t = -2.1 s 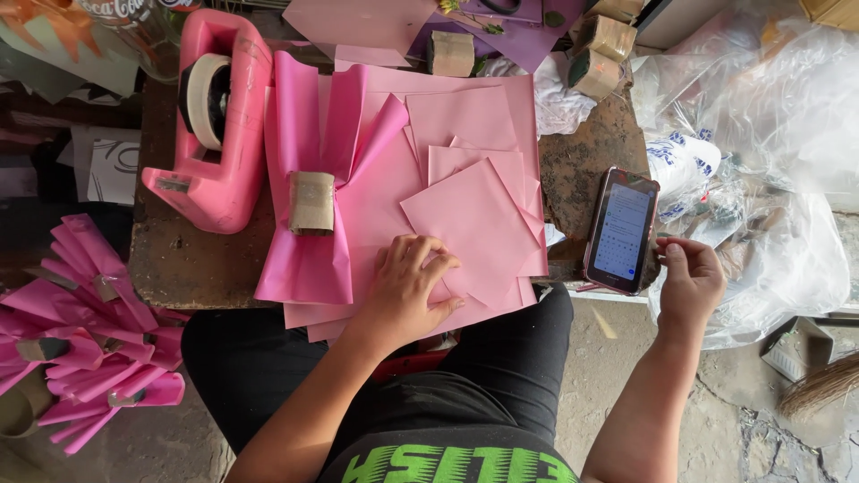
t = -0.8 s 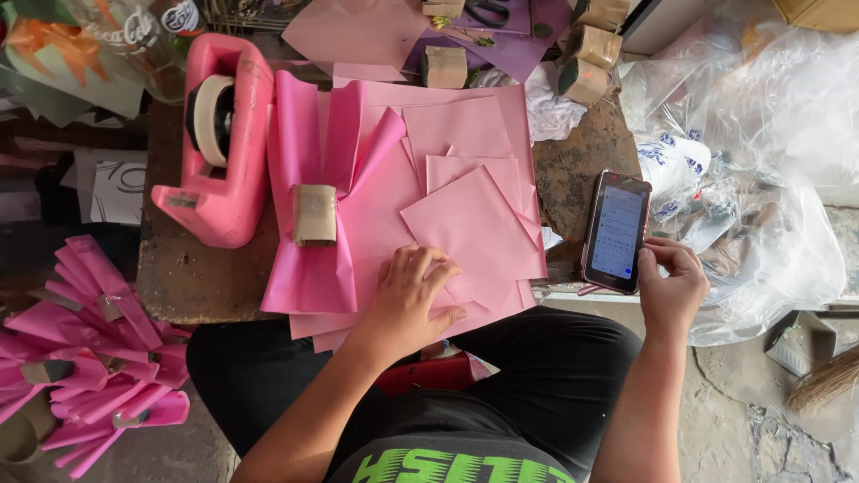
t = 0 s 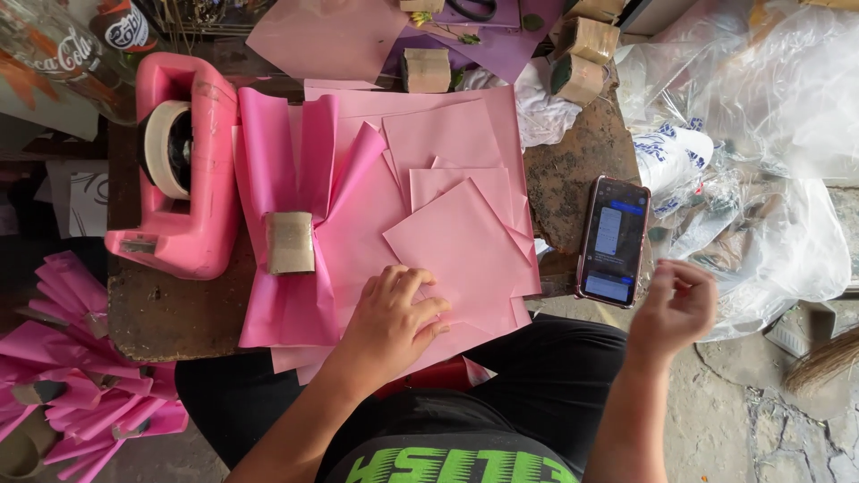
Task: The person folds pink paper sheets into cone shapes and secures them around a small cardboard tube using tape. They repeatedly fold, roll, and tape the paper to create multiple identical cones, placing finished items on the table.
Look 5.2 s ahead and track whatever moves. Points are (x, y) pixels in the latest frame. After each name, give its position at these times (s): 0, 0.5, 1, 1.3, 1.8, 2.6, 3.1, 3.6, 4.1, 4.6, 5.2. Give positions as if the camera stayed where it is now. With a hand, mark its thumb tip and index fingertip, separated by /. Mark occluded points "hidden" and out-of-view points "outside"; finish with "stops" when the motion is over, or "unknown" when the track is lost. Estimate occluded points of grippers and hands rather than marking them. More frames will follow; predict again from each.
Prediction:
pink paper sheet rolled into a cone: (459, 250) (457, 240) (456, 239) (453, 239) (455, 229) (453, 227) (454, 232) (451, 231) (455, 232) (454, 232) (460, 225)
left hand: (443, 325)/(439, 310) (449, 317)/(448, 321) (458, 306)/(458, 300) (447, 289)/(444, 288) (456, 286)/(469, 274) (454, 279)/(469, 252) (446, 271)/(453, 243) (468, 301)/(479, 270) (461, 295)/(474, 271) (457, 292)/(471, 268) (456, 267)/(471, 251)
right hand: (661, 270)/(661, 273) (472, 312)/(466, 304) (470, 299)/(467, 298) (469, 299)/(476, 295) (492, 263)/(492, 268) (483, 266)/(492, 249) (484, 268)/(489, 270) (484, 266)/(497, 252) (491, 284)/(477, 266) (479, 288)/(480, 258) (488, 279)/(483, 256)

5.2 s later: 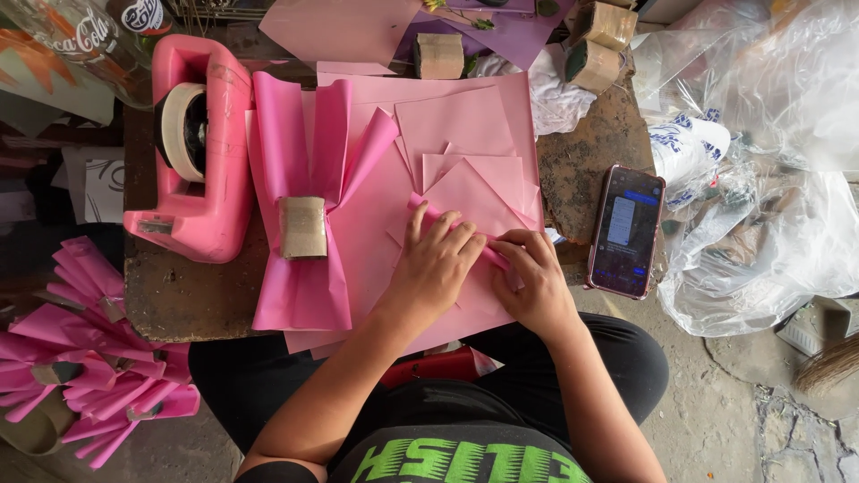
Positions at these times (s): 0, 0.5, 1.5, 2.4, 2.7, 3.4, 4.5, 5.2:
pink paper sheet rolled into a cone: (468, 212) (472, 205) (472, 210) (470, 212) (466, 227) (449, 258) (453, 264) (460, 263)
left hand: (464, 255)/(478, 239) (503, 285)/(496, 239) (466, 257)/(483, 237) (495, 284)/(470, 224) (489, 276)/(473, 233) (466, 271)/(467, 277) (467, 273)/(457, 263) (482, 280)/(466, 266)
right hand: (496, 267)/(491, 243) (501, 247)/(498, 235) (479, 287)/(484, 248) (501, 246)/(500, 240) (502, 259)/(493, 252) (652, 212)/(645, 177) (493, 306)/(495, 295) (498, 297)/(516, 282)

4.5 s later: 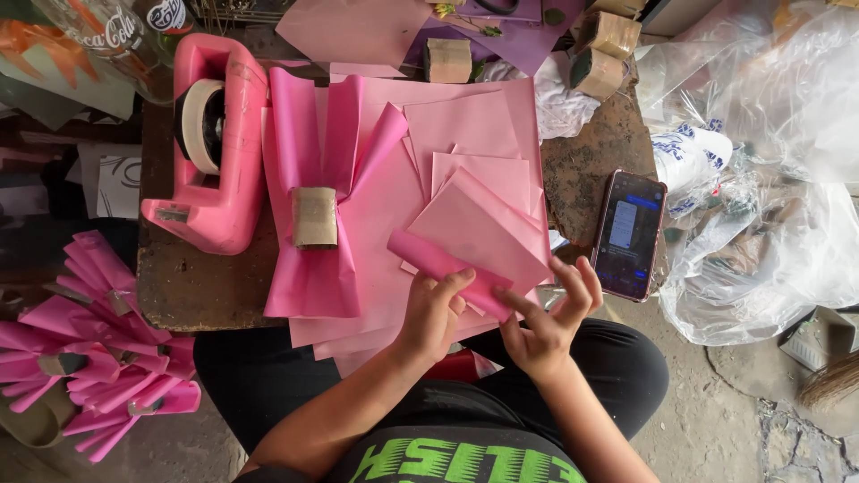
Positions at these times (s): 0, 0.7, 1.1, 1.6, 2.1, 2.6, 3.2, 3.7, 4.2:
pink paper sheet rolled into a cone: (459, 263) (466, 263) (473, 247) (463, 271) (367, 280) (308, 307) (393, 302) (388, 300) (390, 291)
pink paper bouquet wrap with cardboard core: (314, 213) (314, 213) (314, 213) (314, 213) (314, 213) (348, 211) (440, 350) (436, 353) (434, 344)
left hand: (472, 273)/(463, 263) (487, 280)/(472, 266) (497, 289)/(492, 289) (461, 314)/(454, 313) (359, 342)/(354, 343) (323, 364)/(318, 370) (413, 353)/(415, 353) (408, 349)/(413, 344) (419, 351)/(413, 334)
right hand: (497, 304)/(500, 293) (503, 297)/(520, 283) (497, 295)/(502, 292) (464, 312)/(474, 291) (394, 191)/(393, 189) (355, 213)/(369, 188) (443, 364)/(450, 326) (439, 365)/(444, 336) (438, 354)/(448, 327)

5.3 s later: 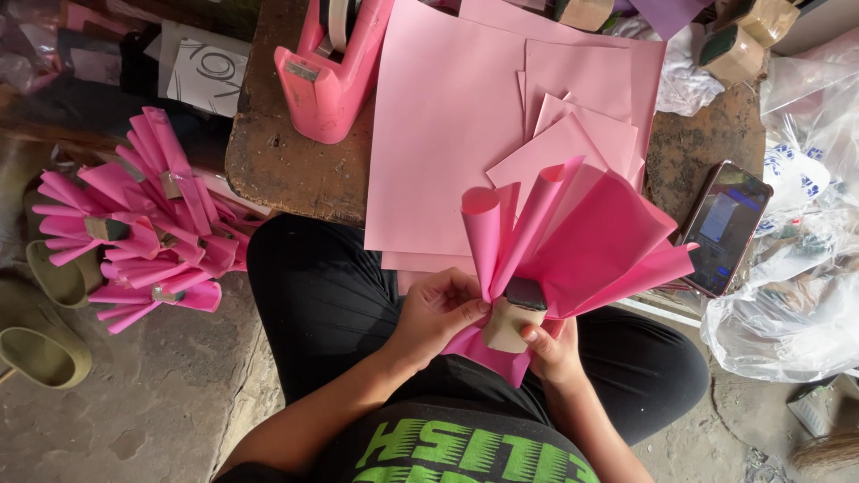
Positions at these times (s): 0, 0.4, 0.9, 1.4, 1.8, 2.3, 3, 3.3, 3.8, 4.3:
pink paper sheet rolled into a cone: (486, 235) (510, 223) (509, 222) (497, 215) (526, 224) (519, 218) (272, 140) (233, 150) (343, 123) hidden
pink paper bouquet wrap with cardboard core: (530, 288) (544, 285) (547, 275) (536, 271) (522, 277) (508, 277) (335, 224) (300, 232) (357, 217) (434, 234)
pink tape dispenser: (329, 62) (329, 62) (329, 62) (329, 62) (329, 62) (329, 62) (329, 62) outside (337, 35) (337, 35)
left hand: (499, 307)/(488, 295) (504, 313)/(502, 296) (515, 315)/(505, 297) (512, 328)/(484, 297) (501, 313)/(475, 289) (489, 313)/(463, 287) (329, 269)/(302, 250) (290, 277)/(259, 261) (350, 260)/(320, 228) (429, 246)/(411, 217)
right hand: (521, 326)/(533, 278) (528, 320)/(544, 272) (521, 316)/(533, 269) (510, 311)/(515, 277) (540, 301)/(555, 259) (587, 264)/(611, 242) (568, 83)/(530, 48) (487, 59)/(460, 28) (470, 70)/(453, 39) (347, 65)/(401, 79)

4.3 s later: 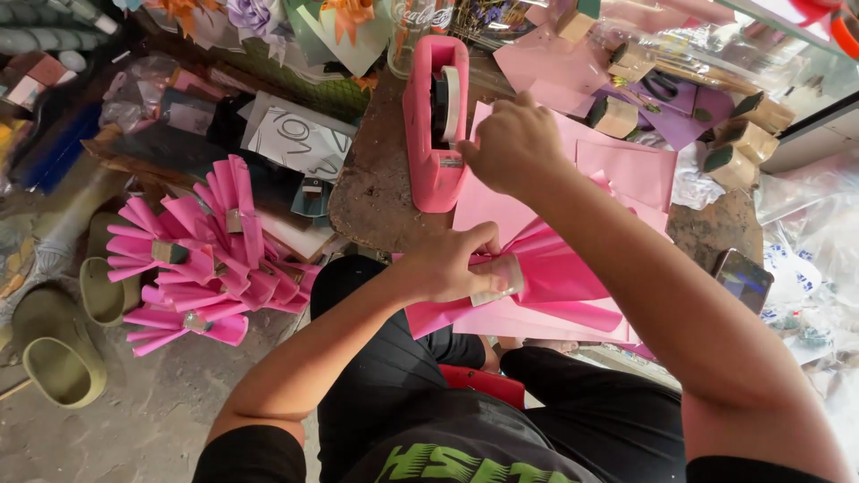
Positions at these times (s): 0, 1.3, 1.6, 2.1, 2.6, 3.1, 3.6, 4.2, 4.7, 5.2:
pink paper sheet rolled into a cone: hidden (543, 175) (553, 198) (556, 180) (538, 170) (517, 149) (509, 157) (484, 169) (488, 163) (499, 171)
pink paper bouquet wrap with cardboard core: (510, 275) (512, 250) (517, 243) (521, 254) (511, 257) (496, 246) (503, 260) (481, 258) stops
cardboard-wrapped foam block: (613, 117) (613, 117) (613, 117) (613, 117) (613, 117) (613, 117) (613, 117) (613, 117) (613, 117) (617, 195)
flat light pink paper square: (604, 232) (604, 232) (604, 232) (604, 232) (604, 232) (604, 232) (466, 382) (616, 254) hidden hidden
strip of clear tape: hidden (505, 297) (507, 279) (521, 288) (502, 269) (481, 248) (459, 225) (444, 221) stops
left hand: (502, 285)/(487, 262) (493, 274)/(477, 247) (496, 270)/(481, 236) (495, 284)/(479, 247) (492, 283)/(481, 246) (470, 278)/(462, 243) (472, 291)/(461, 257) (460, 290)/(446, 261) (458, 280)/(448, 257) (459, 288)/(449, 254)
right hand: (449, 143)/(483, 157) (530, 312)/(523, 331) (530, 323)/(516, 343) (534, 309)/(523, 327) (509, 285)/(509, 286) (504, 299)/(515, 298) (467, 395)/(483, 352) (615, 297)/(610, 287) (612, 140)/(643, 90) (605, 227)/(622, 191)

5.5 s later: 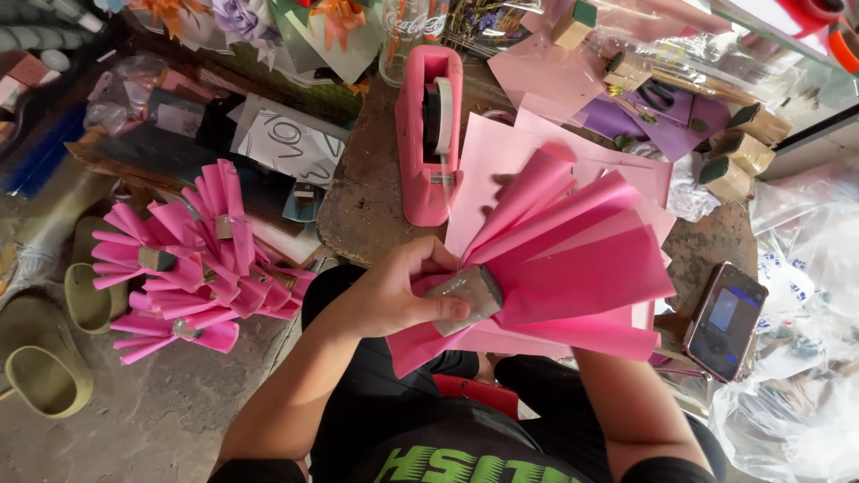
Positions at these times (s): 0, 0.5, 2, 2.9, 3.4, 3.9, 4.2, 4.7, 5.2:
pink paper sheet rolled into a cone: (523, 195) (530, 221) (518, 144) (490, 229) (476, 273) (437, 270) (412, 292) (446, 196) (447, 166)
pink paper bouquet wrap with cardboard core: (490, 284) (488, 316) (492, 248) (584, 262) (547, 280) (522, 305) (505, 311) (504, 264) (502, 238)
left hand: (470, 318)/(462, 274) (465, 349)/(461, 303) (471, 274)/(458, 233) (572, 287)/(555, 283) (536, 352)/(523, 315) (477, 337)/(526, 278) (377, 257)/(477, 192) (437, 214)/(396, 167) (499, 269)/(467, 227)
right hand: (541, 231)/(538, 193) (438, 208)/(437, 198) (504, 277)/(516, 280) (527, 324)/(571, 266) (546, 342)/(577, 313) (518, 386)/(553, 338) (512, 391)/(540, 332) (493, 316)/(528, 273) (522, 277)/(527, 249)

